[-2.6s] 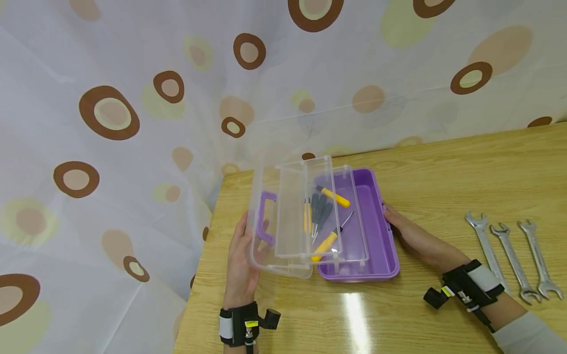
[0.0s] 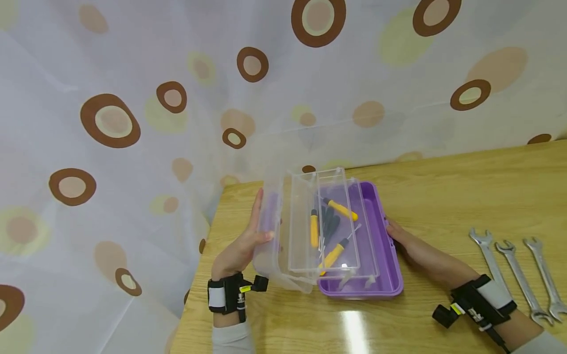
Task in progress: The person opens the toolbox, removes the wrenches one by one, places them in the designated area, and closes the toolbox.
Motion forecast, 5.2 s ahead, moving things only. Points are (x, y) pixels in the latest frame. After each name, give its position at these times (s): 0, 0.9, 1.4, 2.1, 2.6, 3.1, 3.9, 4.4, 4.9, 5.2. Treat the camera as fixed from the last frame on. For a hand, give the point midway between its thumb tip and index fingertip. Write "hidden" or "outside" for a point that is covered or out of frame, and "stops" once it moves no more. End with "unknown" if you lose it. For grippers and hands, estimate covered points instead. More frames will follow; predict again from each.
purple toolbox with clear lid: (330, 234) (334, 233) (335, 233) (338, 232) (341, 232) stops
left hand: (276, 208) (282, 208) (285, 211) (290, 211) (293, 210) (294, 207) (303, 207) stops

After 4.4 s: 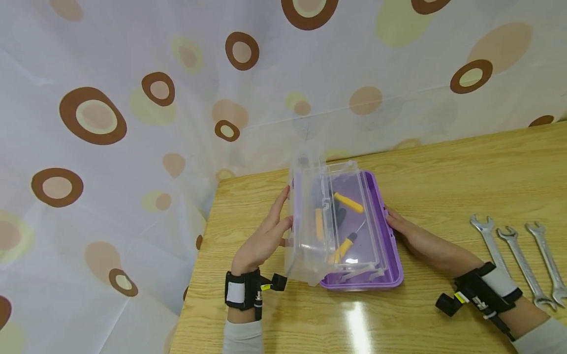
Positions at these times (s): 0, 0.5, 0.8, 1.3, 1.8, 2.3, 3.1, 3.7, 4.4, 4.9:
left hand: (297, 199) (298, 198) (301, 198) (304, 198) (306, 198) (309, 197) (315, 199) (321, 199) (323, 200) (326, 202)

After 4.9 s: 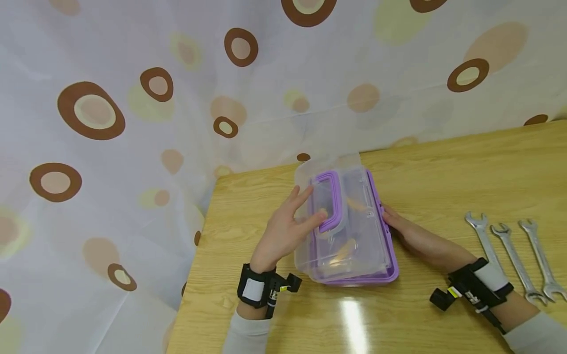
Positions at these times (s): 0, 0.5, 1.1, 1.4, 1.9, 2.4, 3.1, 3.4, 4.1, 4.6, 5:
left hand: (324, 199) (330, 199) (330, 198) (332, 199) (335, 200) (345, 203) (346, 208) (327, 204) stops

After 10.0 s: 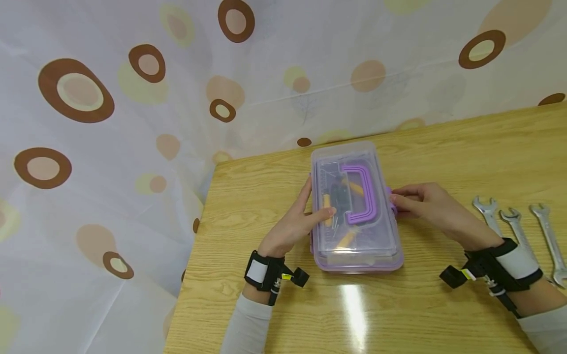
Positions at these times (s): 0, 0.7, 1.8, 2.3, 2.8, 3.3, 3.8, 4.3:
right hand: (392, 195) (390, 195) (386, 176) (379, 179) stops

